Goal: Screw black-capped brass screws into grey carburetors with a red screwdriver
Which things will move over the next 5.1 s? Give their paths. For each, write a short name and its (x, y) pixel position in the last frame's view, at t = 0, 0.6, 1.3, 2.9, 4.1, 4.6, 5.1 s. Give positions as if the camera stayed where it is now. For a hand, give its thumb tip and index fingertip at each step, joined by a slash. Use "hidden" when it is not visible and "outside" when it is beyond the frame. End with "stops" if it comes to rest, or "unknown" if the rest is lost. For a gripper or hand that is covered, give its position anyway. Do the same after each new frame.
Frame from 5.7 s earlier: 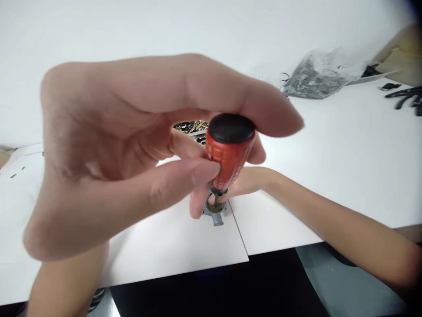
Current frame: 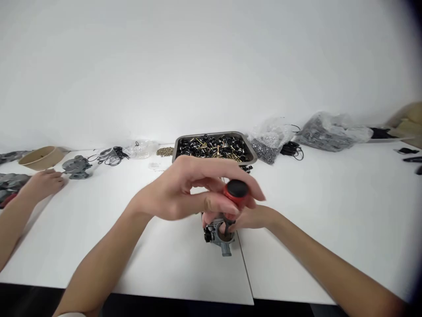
red screwdriver: (231, 204) (163, 172) (167, 176) (171, 178) stops
grey carburetor: (220, 234) (214, 232) (229, 234) hidden hidden hidden hidden
left hand: (241, 207)/(262, 200) (149, 164)/(152, 163) (154, 170)/(155, 167) (164, 182)/(162, 175) (163, 183)/(166, 177) (116, 154)/(111, 152) (94, 164)/(85, 160)
right hand: (220, 233)/(204, 226) (223, 241)/(204, 222) (246, 238)/(234, 236) (284, 181)/(275, 185) (245, 213)/(248, 215) (245, 206)/(249, 206) (244, 204)/(247, 204)

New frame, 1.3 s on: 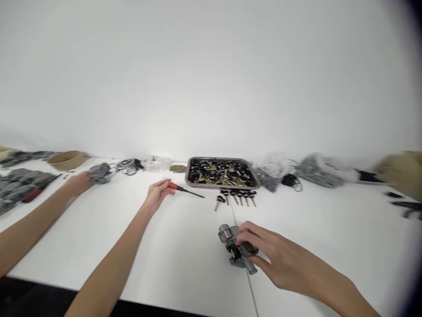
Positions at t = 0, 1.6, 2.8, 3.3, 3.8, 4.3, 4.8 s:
grey carburetor: (99, 173) (99, 173) (99, 173) (99, 173) (97, 170) (108, 178) (227, 233)
left hand: (170, 183)/(171, 180) (178, 195)/(176, 188) (175, 196)/(179, 191) (140, 165)/(135, 162) (116, 171)/(109, 165) (114, 176)/(109, 172) (226, 231)/(224, 216)
right hand: (253, 253)/(243, 251) (285, 207)/(278, 210) (251, 234)/(254, 235) (250, 228)/(254, 228) (249, 225)/(253, 225) (250, 224)/(254, 225) (238, 236)/(234, 213)

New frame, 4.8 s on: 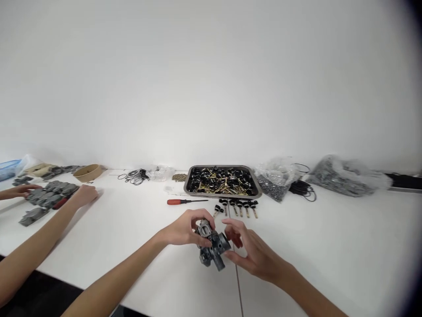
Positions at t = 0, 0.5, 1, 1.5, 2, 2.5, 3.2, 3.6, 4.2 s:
grey carburetor: (212, 245) (212, 248) (218, 251) (220, 256) stops
black-capped brass screw: (218, 210) (218, 210) (218, 210) (218, 210) (216, 210) (208, 212) (190, 208) (192, 241) (197, 243)
left hand: (210, 243)/(211, 227) (211, 244)/(213, 229) (208, 234)/(216, 223) (206, 213)/(207, 214) (205, 211)/(206, 211) (208, 214)/(206, 203) (191, 213)/(187, 207) (190, 239)/(184, 242) (197, 240)/(190, 242)
right hand: (226, 249)/(223, 224) (219, 256)/(220, 238) (217, 260)/(215, 250) (227, 225)/(223, 221) (218, 207)/(220, 208) (209, 211)/(210, 207) (214, 220)/(210, 220) (211, 225)/(207, 233) (211, 225)/(207, 234)

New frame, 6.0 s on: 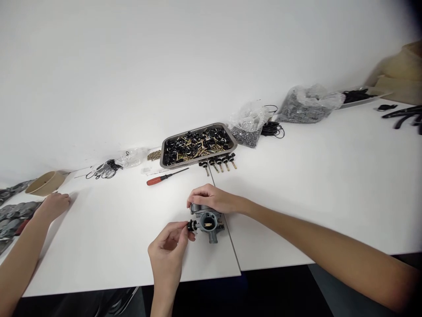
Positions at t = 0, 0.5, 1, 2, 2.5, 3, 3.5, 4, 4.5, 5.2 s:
red screwdriver: (164, 177) (164, 177) (164, 177) (164, 177) (167, 179) (120, 174) (128, 175) stops
left hand: (189, 226)/(188, 225) (191, 227)/(192, 225) (192, 229)/(193, 227) (165, 196)/(166, 192) (158, 185)/(157, 181) (116, 172)/(117, 175) (117, 172)/(123, 175) (124, 173)/(126, 174) (125, 173)/(127, 175) (121, 174)/(122, 177)

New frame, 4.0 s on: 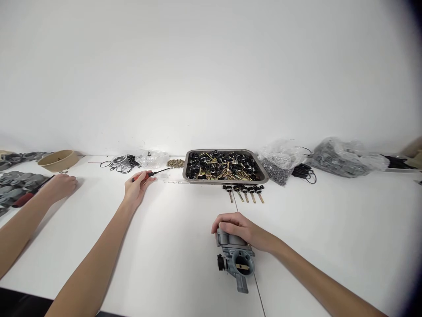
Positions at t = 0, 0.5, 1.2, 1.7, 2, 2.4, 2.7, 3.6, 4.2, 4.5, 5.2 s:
red screwdriver: (150, 174) (151, 174) (152, 175) (152, 177) (151, 175) (152, 175) (143, 177) (144, 179) stops
round brass disc: hidden hidden hidden hidden hidden hidden hidden hidden hidden (204, 173) (229, 221)
left hand: (146, 172)/(146, 174) (148, 172)/(148, 174) (144, 173)/(143, 176) (145, 174)/(144, 176) (144, 173)/(143, 175) (144, 172)/(143, 174) (136, 172)/(134, 175) (137, 176)/(135, 177) stops
right hand: (218, 224)/(213, 234) (218, 224)/(214, 235) (218, 224)/(214, 235) (218, 224)/(214, 235) (218, 224)/(214, 235) (217, 224)/(213, 234) (217, 224)/(214, 235) (216, 181)/(215, 181) (200, 172)/(203, 168) (201, 172)/(204, 170) (229, 216)/(227, 219)

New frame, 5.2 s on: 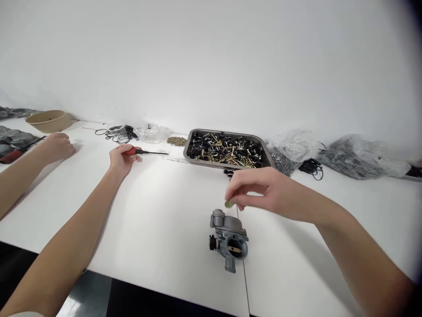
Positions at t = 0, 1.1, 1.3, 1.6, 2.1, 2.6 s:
red screwdriver: (142, 152) (145, 151) (145, 151) (146, 151) (148, 151) (181, 168)
round brass disc: (229, 203) (237, 240) (239, 246) (237, 248) stops
left hand: (133, 147)/(130, 149) (135, 146)/(134, 148) (135, 146)/(133, 148) (133, 147)/(132, 147) (135, 142)/(136, 143) (170, 155)/(170, 159)
right hand: (232, 198)/(228, 201) (245, 240)/(219, 227) (241, 240)/(221, 223) (242, 239)/(224, 232) (233, 231)/(222, 223) (207, 198)/(207, 189)

